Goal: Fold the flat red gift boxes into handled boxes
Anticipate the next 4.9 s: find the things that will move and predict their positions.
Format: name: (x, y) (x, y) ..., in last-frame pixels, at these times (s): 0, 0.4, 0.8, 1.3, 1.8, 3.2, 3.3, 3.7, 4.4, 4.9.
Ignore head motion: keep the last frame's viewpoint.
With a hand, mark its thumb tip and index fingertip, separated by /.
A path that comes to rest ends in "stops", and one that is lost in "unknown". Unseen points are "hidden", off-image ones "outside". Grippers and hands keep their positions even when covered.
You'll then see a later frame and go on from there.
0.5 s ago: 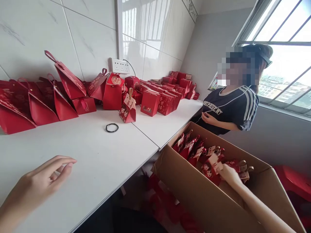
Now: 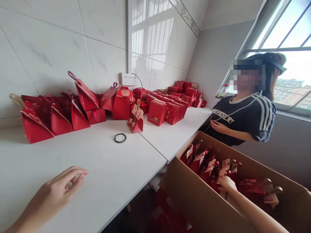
red cartoon gift box with cream flap and gold handle: (218, 182) (205, 174) hidden hidden hidden hidden hidden hidden hidden hidden
red cartoon gift box with cream flap and gold handle: (136, 120) (136, 120) (134, 121) (78, 152) (67, 185) (69, 192) (68, 190) (67, 192) (66, 195) (61, 195)
left hand: (86, 174)/(84, 177) (83, 177)/(88, 181) (69, 178)/(77, 181) (46, 166)/(48, 158) (46, 167)/(55, 176) (47, 175)/(51, 168) (48, 174)/(51, 171) (55, 175)/(54, 170) (57, 177)/(62, 171) (54, 175)/(62, 166)

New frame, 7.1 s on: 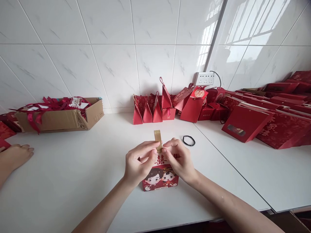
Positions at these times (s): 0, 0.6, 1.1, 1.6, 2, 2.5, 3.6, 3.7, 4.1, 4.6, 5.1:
red cartoon gift box with cream flap and gold handle: (160, 171) (161, 171) (161, 172) (160, 172) (160, 172) (160, 172) (160, 172) (160, 172) (160, 172) (158, 166) (161, 140)
left hand: (155, 151)/(162, 145) (156, 152)/(162, 144) (157, 152)/(164, 146) (156, 152)/(165, 146) (157, 152)/(164, 146) (156, 153)/(163, 146) (157, 153)/(162, 146) (157, 153)/(162, 146) (158, 153)/(163, 146) (150, 146)/(151, 134) (157, 151)/(143, 129)
right hand: (164, 148)/(165, 149) (164, 149)/(165, 149) (163, 150)/(165, 151) (164, 150)/(166, 151) (164, 150)/(166, 151) (164, 150)/(165, 151) (163, 150)/(166, 151) (165, 149)/(166, 151) (163, 150)/(166, 151) (164, 151)/(164, 142) (175, 135)/(174, 131)

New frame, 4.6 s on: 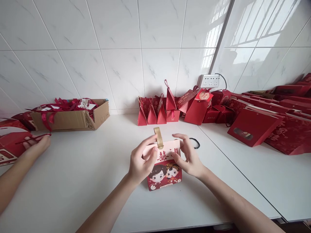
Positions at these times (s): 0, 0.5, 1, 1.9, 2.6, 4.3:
red cartoon gift box with cream flap and gold handle: (163, 166) (166, 141) (171, 147) (162, 142) (163, 149) (159, 144)
left hand: (156, 147)/(157, 135) (162, 152)/(148, 130) (161, 153)/(152, 133) (146, 131)/(153, 136) (151, 168)/(140, 133) unknown
right hand: (170, 152)/(169, 143) (180, 137)/(178, 132) (179, 140)/(177, 135) (178, 136)/(181, 152) (172, 149)/(172, 144) (177, 144)/(173, 137)

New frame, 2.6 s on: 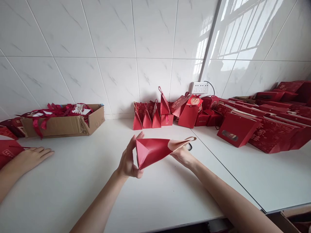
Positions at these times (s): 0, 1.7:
right hand: (165, 151)/(165, 146) (169, 146)/(166, 140)

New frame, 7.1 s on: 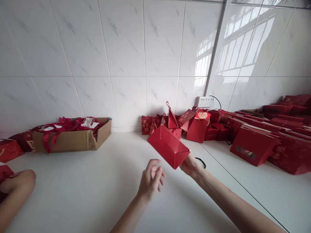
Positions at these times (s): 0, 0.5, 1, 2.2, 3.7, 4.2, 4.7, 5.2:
red floral gift box with gold handle: (168, 146) (165, 165) (160, 153) (146, 136) stops
red floral gift box with red handle: (147, 125) (147, 125) (147, 125) hidden (179, 171) (180, 181) (176, 182) (172, 177)
left hand: (163, 166)/(162, 164) (163, 170)/(154, 152) (153, 162)/(142, 151) (61, 164)/(55, 182) (172, 169)/(165, 159) (172, 167)/(167, 156) (174, 174)/(171, 172) (176, 188)/(173, 160)
right hand: (172, 148)/(174, 150) (179, 152)/(178, 154) (168, 158)/(165, 154) unknown

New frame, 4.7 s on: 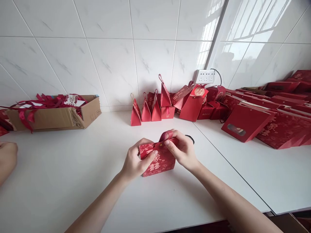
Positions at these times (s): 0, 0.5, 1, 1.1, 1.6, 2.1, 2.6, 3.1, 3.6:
red floral gift box with red handle: (157, 157) (152, 152) (156, 161) (155, 159) (154, 164) stops
left hand: (156, 150)/(153, 149) (154, 163)/(154, 136) (149, 147)/(144, 150) (148, 147)/(148, 147) (148, 147)/(154, 144) stops
right hand: (165, 140)/(163, 142) (150, 160)/(149, 137) (160, 144)/(162, 143) (159, 144)/(161, 144) (157, 147)/(157, 146) stops

